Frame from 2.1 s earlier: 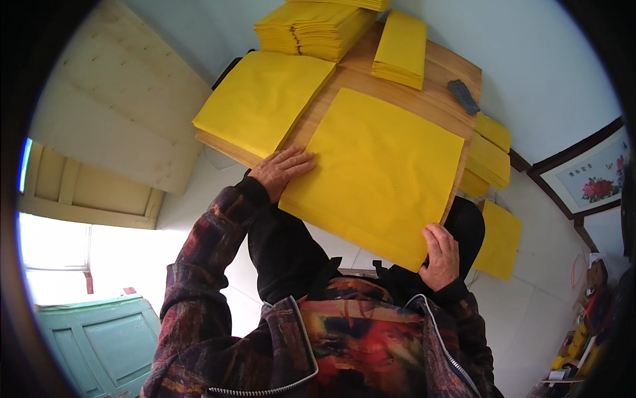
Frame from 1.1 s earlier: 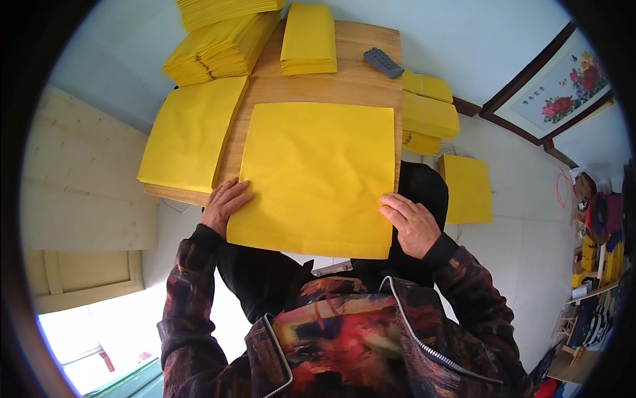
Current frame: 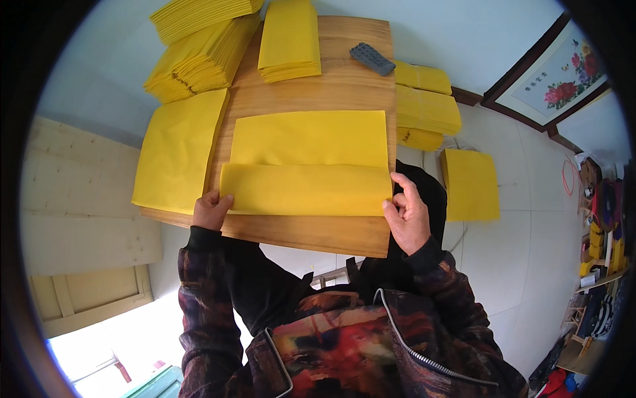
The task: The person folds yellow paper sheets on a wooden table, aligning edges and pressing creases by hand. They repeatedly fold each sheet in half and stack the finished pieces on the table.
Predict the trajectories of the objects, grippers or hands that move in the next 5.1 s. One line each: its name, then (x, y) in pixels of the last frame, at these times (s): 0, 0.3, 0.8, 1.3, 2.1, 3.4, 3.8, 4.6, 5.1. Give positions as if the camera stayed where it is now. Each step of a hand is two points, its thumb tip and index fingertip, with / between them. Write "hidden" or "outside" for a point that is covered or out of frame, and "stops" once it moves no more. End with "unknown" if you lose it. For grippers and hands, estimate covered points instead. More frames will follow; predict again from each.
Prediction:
left hand: (229, 196)/(226, 205) (231, 198)/(223, 205) (236, 198)/(228, 199) (231, 198)/(224, 192) (239, 197)/(236, 194) stops
right hand: (386, 205)/(392, 179) (385, 204)/(387, 190) (391, 200)/(388, 189) (387, 200)/(386, 189) (394, 199)/(389, 189) (387, 197)/(387, 187) (388, 193)/(389, 185) (270, 219)/(275, 175) (340, 211)/(354, 164)

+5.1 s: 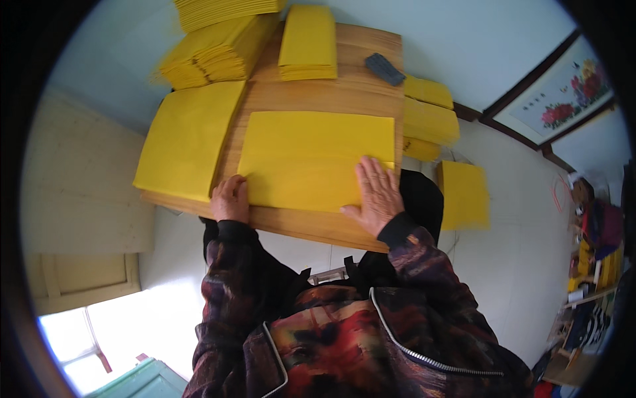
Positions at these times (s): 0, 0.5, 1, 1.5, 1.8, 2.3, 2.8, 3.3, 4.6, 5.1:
yellow paper sheet: (318, 160) (314, 154) (320, 154) (319, 156) (318, 159) (318, 157) (320, 159) (330, 167) (322, 173) (315, 173)
left hand: (243, 183)/(242, 180) (317, 186)/(314, 167) (273, 189)/(254, 163) (267, 189)/(249, 164) (267, 189)/(248, 164) (267, 188)/(248, 163) (271, 187)/(253, 163) (273, 162)/(268, 131) (238, 213)/(259, 192) (299, 186)/(286, 156)
right hand: (344, 208)/(360, 164) (359, 201)/(371, 161) (356, 205)/(370, 164) (268, 209)/(279, 169) (358, 202)/(379, 166) (292, 217)/(293, 180) (375, 195)/(388, 168) (361, 242)/(371, 221) (360, 277)/(351, 254) (310, 155)/(307, 127)

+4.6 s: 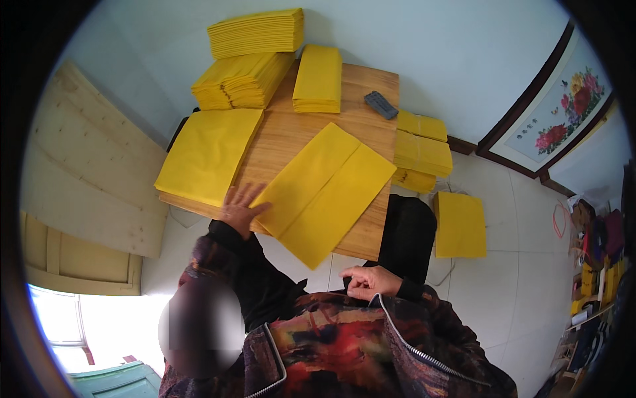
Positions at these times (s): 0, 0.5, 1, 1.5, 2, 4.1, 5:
yellow paper sheet: (323, 193) (317, 192) (323, 196) (309, 206) (311, 209) (311, 218) (311, 225)
left hand: (247, 221)/(268, 205) (303, 204)/(294, 177) unknown
right hand: (352, 285)/(345, 264) (314, 176)/(312, 153) (335, 150)/(342, 129) (370, 199)/(375, 181) (325, 185)/(331, 159) (377, 263)/(368, 227) (381, 260)/(372, 241)

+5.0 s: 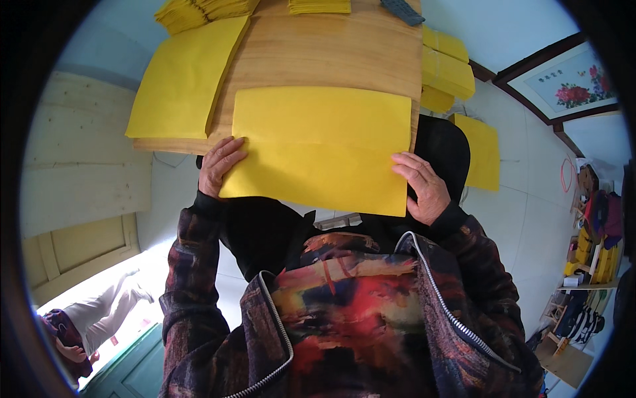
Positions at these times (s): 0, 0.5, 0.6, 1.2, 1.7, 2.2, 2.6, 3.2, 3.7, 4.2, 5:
yellow paper sheet: (320, 147) (320, 129) (321, 128) (321, 129) (321, 128) (322, 126) (323, 128) (324, 127) (323, 126) stops
left hand: (239, 167)/(244, 153) (236, 152)/(236, 145) (235, 147)/(235, 142) (232, 142)/(228, 136) (236, 141)/(229, 140) (242, 137)/(231, 140) (240, 136)/(229, 138) (235, 136)/(224, 137) (241, 134)/(235, 128) (244, 133)/(240, 129) (245, 136)/(237, 125)
right hand: (405, 190)/(397, 168) (406, 171)/(406, 165) (405, 165)/(405, 160) (402, 152)/(411, 142) (406, 149)/(413, 141) (409, 150)/(413, 145) (407, 147)/(410, 145) (402, 145)/(407, 145) (409, 135)/(414, 133) (333, 137)/(338, 103) (341, 139)/(349, 103)

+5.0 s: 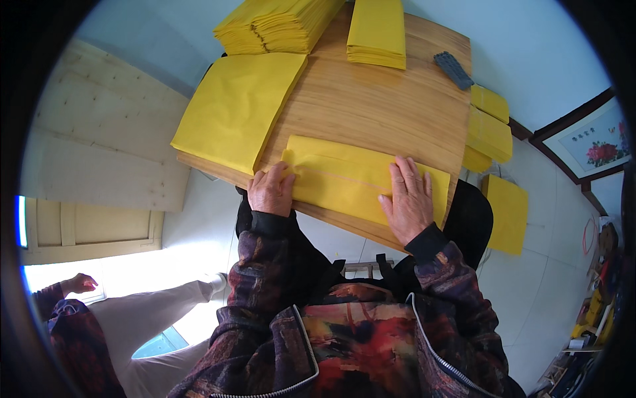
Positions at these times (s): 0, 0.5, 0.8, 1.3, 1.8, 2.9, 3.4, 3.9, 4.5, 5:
left hand: (290, 178)/(285, 166) (289, 177)/(280, 165) (289, 176)/(280, 166) (285, 177)/(278, 168) (287, 178)/(279, 170) (281, 174)/(273, 166) (291, 175)/(283, 172) (361, 193)/(364, 164) (318, 171)/(310, 140) (313, 168)/(308, 142)
right hand: (381, 199)/(394, 165) (379, 197)/(394, 163) (378, 196)/(394, 163) (379, 198)/(390, 165) (376, 182)/(372, 155) (370, 190)/(367, 170) (382, 188)/(372, 170) (382, 187)/(372, 169) (376, 189)/(369, 169) (307, 181)/(316, 152)

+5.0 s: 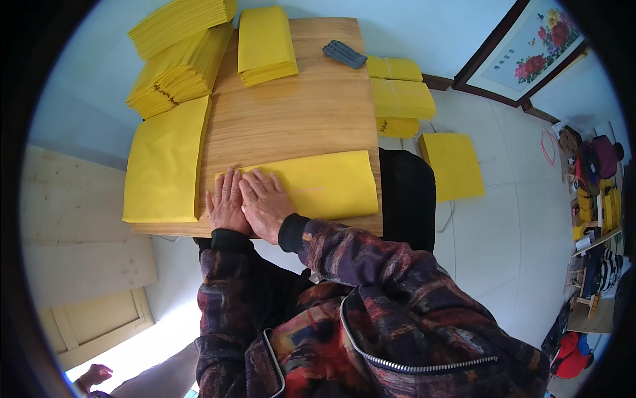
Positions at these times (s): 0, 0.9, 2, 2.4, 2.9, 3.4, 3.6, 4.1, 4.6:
yellow paper sheet: (299, 189) (291, 196) (294, 196) (297, 193) (275, 204) (278, 202) (284, 200) (288, 204) (288, 204)
left hand: (248, 196)/(236, 173) (251, 193)/(236, 170) (250, 193)/(235, 171) (249, 193)/(235, 170) (309, 205)/(288, 167) (299, 192)/(286, 168) (304, 184)/(296, 164) (295, 185)/(273, 160) (274, 187)/(247, 166)
right hand: (244, 209)/(243, 180) (294, 202)/(293, 168) (292, 218)/(285, 184) (316, 194)/(315, 163) (326, 191)/(320, 159) (336, 182)/(321, 162) (315, 197)/(301, 178) (348, 192)/(356, 153) (352, 192)/(364, 151)

